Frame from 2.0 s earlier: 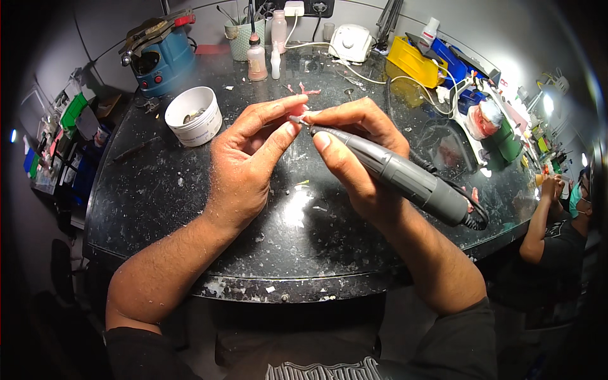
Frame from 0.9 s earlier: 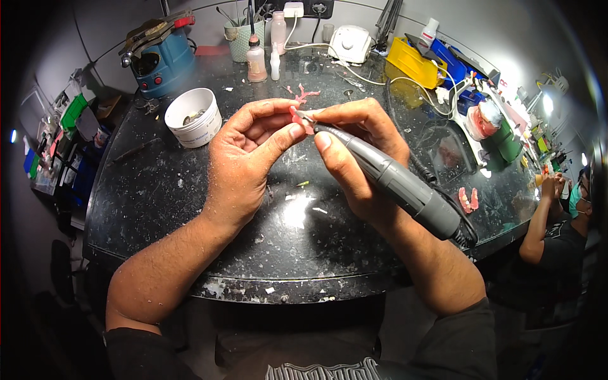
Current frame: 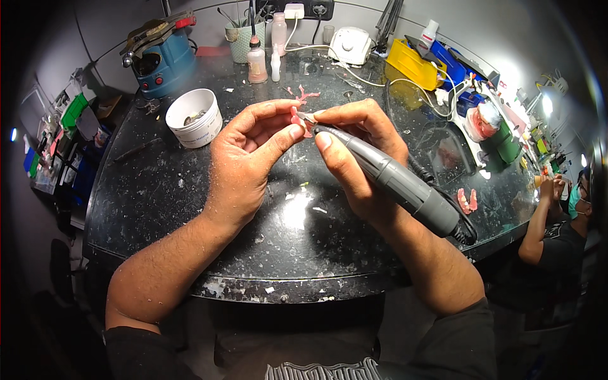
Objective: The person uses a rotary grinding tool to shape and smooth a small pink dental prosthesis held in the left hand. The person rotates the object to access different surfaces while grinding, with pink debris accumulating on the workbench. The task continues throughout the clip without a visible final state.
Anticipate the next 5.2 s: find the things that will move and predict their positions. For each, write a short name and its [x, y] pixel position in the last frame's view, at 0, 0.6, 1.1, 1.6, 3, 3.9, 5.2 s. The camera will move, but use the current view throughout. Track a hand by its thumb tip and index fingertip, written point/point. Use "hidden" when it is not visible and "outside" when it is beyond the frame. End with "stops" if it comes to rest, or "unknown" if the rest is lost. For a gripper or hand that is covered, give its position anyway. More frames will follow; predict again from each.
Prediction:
small pink partial denture: [301, 120] [292, 119] [290, 119] [299, 119] [291, 109] [294, 113] [292, 115]
gray rotary grinding handpiece: [389, 176] [393, 172] [382, 171] [388, 165] [411, 153] [410, 154] [401, 170]
left hand: [297, 132]/[297, 105] [300, 134]/[292, 114] [297, 133]/[287, 113] [302, 134]/[303, 110] [285, 118]/[280, 89] [285, 125]/[278, 95] [287, 120]/[279, 106]
right hand: [320, 141]/[323, 123] [324, 134]/[328, 116] [316, 136]/[321, 101] [320, 129]/[326, 100] [341, 120]/[337, 112] [342, 122]/[331, 117] [333, 131]/[334, 114]

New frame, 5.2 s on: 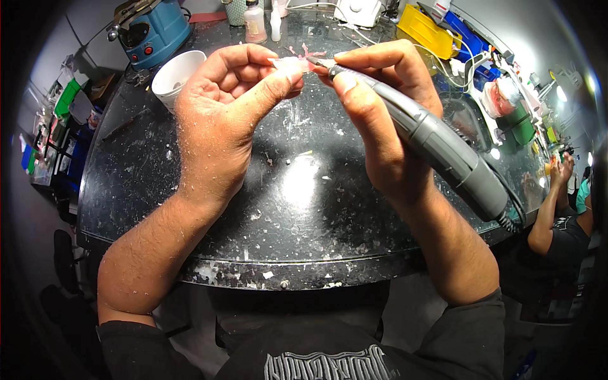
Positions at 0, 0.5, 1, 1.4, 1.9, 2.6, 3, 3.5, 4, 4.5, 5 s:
small pink partial denture: [292, 66] [296, 63] [294, 67] [298, 70] [301, 73] [306, 73] [308, 75] [306, 77] [306, 77] [304, 72] [301, 71]
gray rotary grinding handpiece: [427, 135] [430, 132] [421, 141] [420, 142] [411, 149] [410, 154] [406, 159] [402, 158] stops
left hand: [285, 72]/[276, 57] [290, 77]/[280, 56] [294, 85]/[286, 49] [293, 85]/[284, 53] [296, 89]/[286, 61] [297, 88]/[288, 67] [296, 82]/[288, 78] [295, 85]/[286, 79] [291, 82]/[287, 78] [290, 79]/[283, 76] [288, 79]/[284, 73]
right hand: [344, 83]/[345, 64] [346, 82]/[354, 58] [330, 99]/[338, 68] [324, 98]/[333, 71] [321, 103]/[330, 72] [328, 107]/[336, 70] [331, 104]/[336, 71] [321, 109]/[328, 76] [319, 112]/[329, 75] [320, 111]/[329, 76] [320, 108]/[333, 70]

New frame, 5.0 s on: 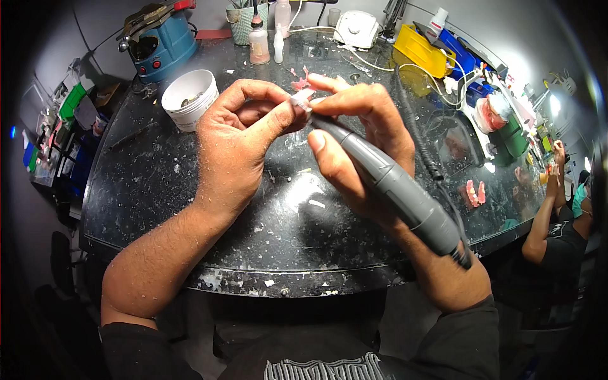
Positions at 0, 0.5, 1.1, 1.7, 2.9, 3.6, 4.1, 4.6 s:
gray rotary grinding handpiece: [388, 177] [403, 147] [416, 151] [412, 155] [405, 158] stops
left hand: [290, 105]/[287, 99] [294, 105]/[296, 82] [298, 106]/[300, 80] [297, 106]/[302, 82] [299, 111]/[298, 88] [298, 110]/[299, 90] [298, 109]/[299, 88] [298, 111]/[297, 82]
right hand: [318, 132]/[330, 99] [323, 110]/[335, 77] [344, 115]/[347, 82] [331, 116]/[336, 95] [324, 123]/[330, 100] [331, 122]/[335, 98] [329, 124]/[337, 99] [332, 118]/[340, 97]

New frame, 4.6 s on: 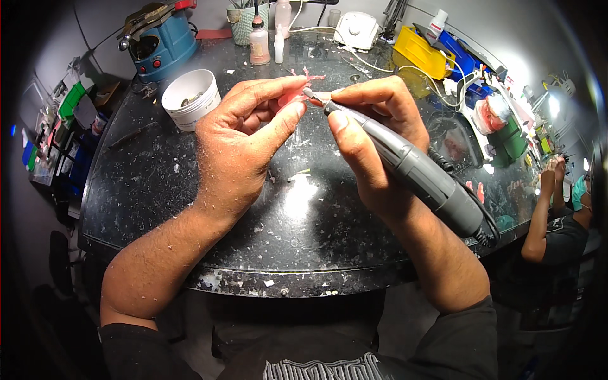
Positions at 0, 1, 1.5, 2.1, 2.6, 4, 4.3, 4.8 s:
gray rotary grinding handpiece: [409, 163] [400, 164] [413, 148] [396, 171] [385, 177] [378, 181] stops
left hand: [301, 111]/[300, 82] [300, 114]/[302, 93] [293, 97]/[298, 80] [300, 111]/[299, 99] [299, 115]/[297, 105] stops
right hand: [335, 119]/[342, 98] [323, 124]/[333, 100] [343, 104]/[351, 86] [322, 125]/[335, 98] [318, 131]/[327, 103] [319, 132]/[328, 101] [315, 135]/[322, 104] [310, 138]/[321, 107]

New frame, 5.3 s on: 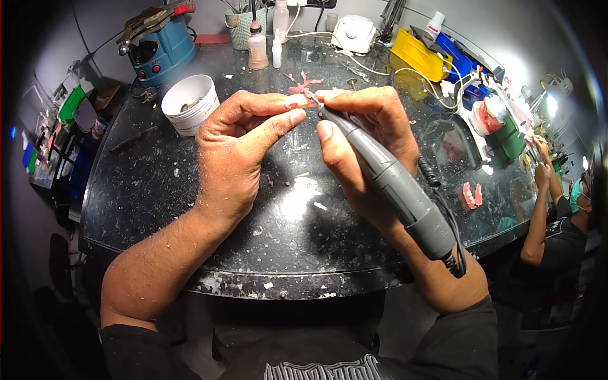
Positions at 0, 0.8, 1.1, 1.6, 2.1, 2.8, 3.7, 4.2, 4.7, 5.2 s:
small pink partial denture: [298, 101] [297, 104] [297, 104] [298, 105] [298, 100] [299, 98] [289, 91] stops
gray rotary grinding handpiece: [389, 178] [376, 180] [375, 181] [375, 182] [386, 171] [384, 168] [386, 180] stops
left hand: [292, 118]/[289, 109] [291, 121]/[289, 109] [289, 120]/[288, 108] [292, 121]/[291, 110] [291, 120]/[286, 111] [298, 119]/[284, 81] [282, 102]/[277, 84] [285, 106]/[279, 90] stops
right hand: [319, 129]/[332, 100] [308, 139]/[319, 109] [308, 140]/[320, 107] [309, 137]/[323, 106] [312, 130]/[332, 91] [318, 119]/[329, 82] [321, 132]/[335, 101] [321, 134]/[332, 102] [320, 138]/[331, 109] [318, 139]/[328, 109]

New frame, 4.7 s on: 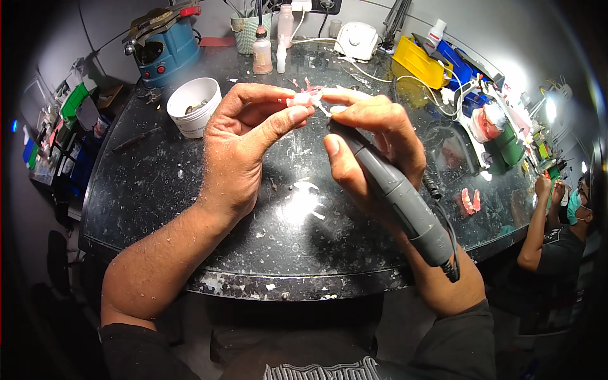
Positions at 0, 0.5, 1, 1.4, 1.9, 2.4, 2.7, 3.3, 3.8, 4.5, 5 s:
left hand: [295, 114]/[287, 96] [294, 115]/[287, 94] [297, 120]/[290, 107] [296, 118]/[294, 107] [298, 118]/[296, 111] [295, 117]/[294, 114] [294, 116]/[294, 117] [295, 119]/[294, 119] [296, 117]/[295, 114] [294, 116]/[293, 113] [295, 116]/[293, 110]
right hand: [327, 144]/[339, 117] [325, 145]/[336, 117] [325, 145]/[336, 116] [333, 142]/[348, 111] [325, 143]/[337, 117] [320, 145]/[332, 118] [316, 148]/[329, 119] stops

